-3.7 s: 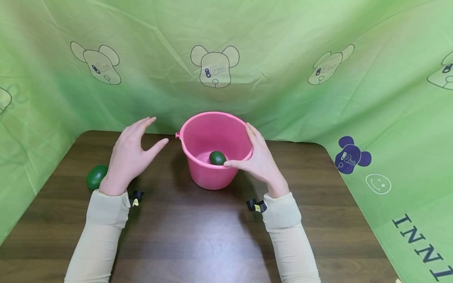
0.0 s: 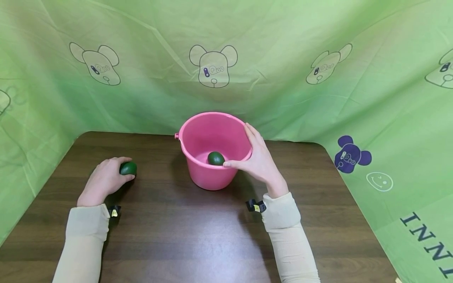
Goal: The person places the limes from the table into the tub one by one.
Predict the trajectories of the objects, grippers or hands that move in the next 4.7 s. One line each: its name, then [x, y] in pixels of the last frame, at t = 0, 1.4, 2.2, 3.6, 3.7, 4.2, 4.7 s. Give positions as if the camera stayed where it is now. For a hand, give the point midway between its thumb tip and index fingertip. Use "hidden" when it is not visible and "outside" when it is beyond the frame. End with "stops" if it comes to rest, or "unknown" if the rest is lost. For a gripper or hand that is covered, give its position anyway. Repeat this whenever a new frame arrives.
green lime: [127, 170] [136, 163] [141, 155] [148, 142] [150, 142] [151, 138] [154, 134]
left hand: [145, 167] [155, 159] [160, 150] [168, 139] [168, 138] [170, 133] [174, 129]

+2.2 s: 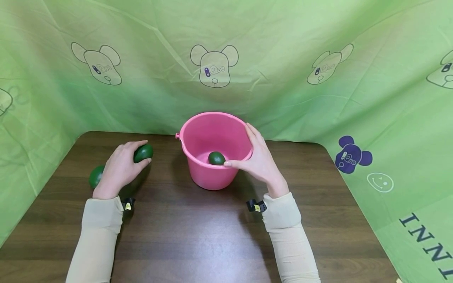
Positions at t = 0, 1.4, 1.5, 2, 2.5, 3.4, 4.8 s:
green lime: [142, 154] [149, 142] [151, 141] [152, 137] [155, 133] [164, 126] [194, 124]
left hand: [161, 150] [169, 138] [169, 138] [171, 133] [175, 129] [184, 122] [214, 121]

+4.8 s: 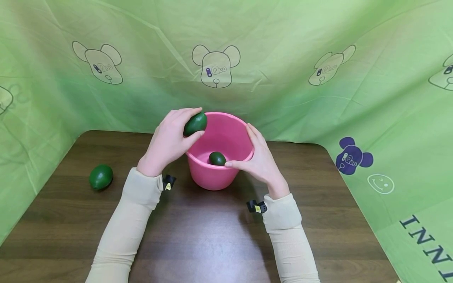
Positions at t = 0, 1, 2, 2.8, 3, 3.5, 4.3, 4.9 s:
green lime: [195, 124] [203, 130] [212, 156] stops
left hand: [215, 121] [222, 127] [218, 128] [207, 126] [203, 125] [193, 124] [174, 125] [158, 125]

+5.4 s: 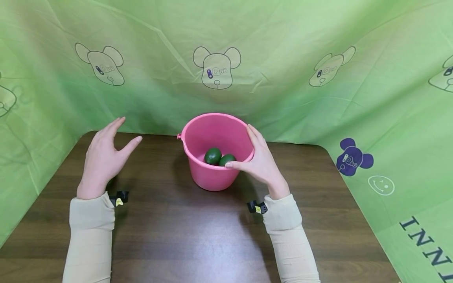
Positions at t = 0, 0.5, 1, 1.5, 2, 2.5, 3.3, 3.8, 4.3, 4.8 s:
green lime: [102, 176] [102, 176] [102, 176] [102, 176] [102, 176] [102, 168] [103, 166] [108, 161] [120, 151] [130, 142]
left hand: [144, 127] [127, 129] [116, 137] [114, 154] [115, 169] [115, 171] [117, 167] [124, 162] [137, 151] [146, 143]

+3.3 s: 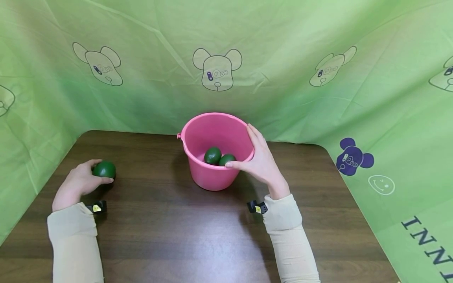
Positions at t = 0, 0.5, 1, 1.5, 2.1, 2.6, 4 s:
green lime: [104, 171] [110, 167] [121, 157] [131, 149] [148, 145] [164, 141] [204, 145]
left hand: [117, 169] [124, 164] [137, 153] [146, 145] [163, 140] [179, 136] [219, 142]

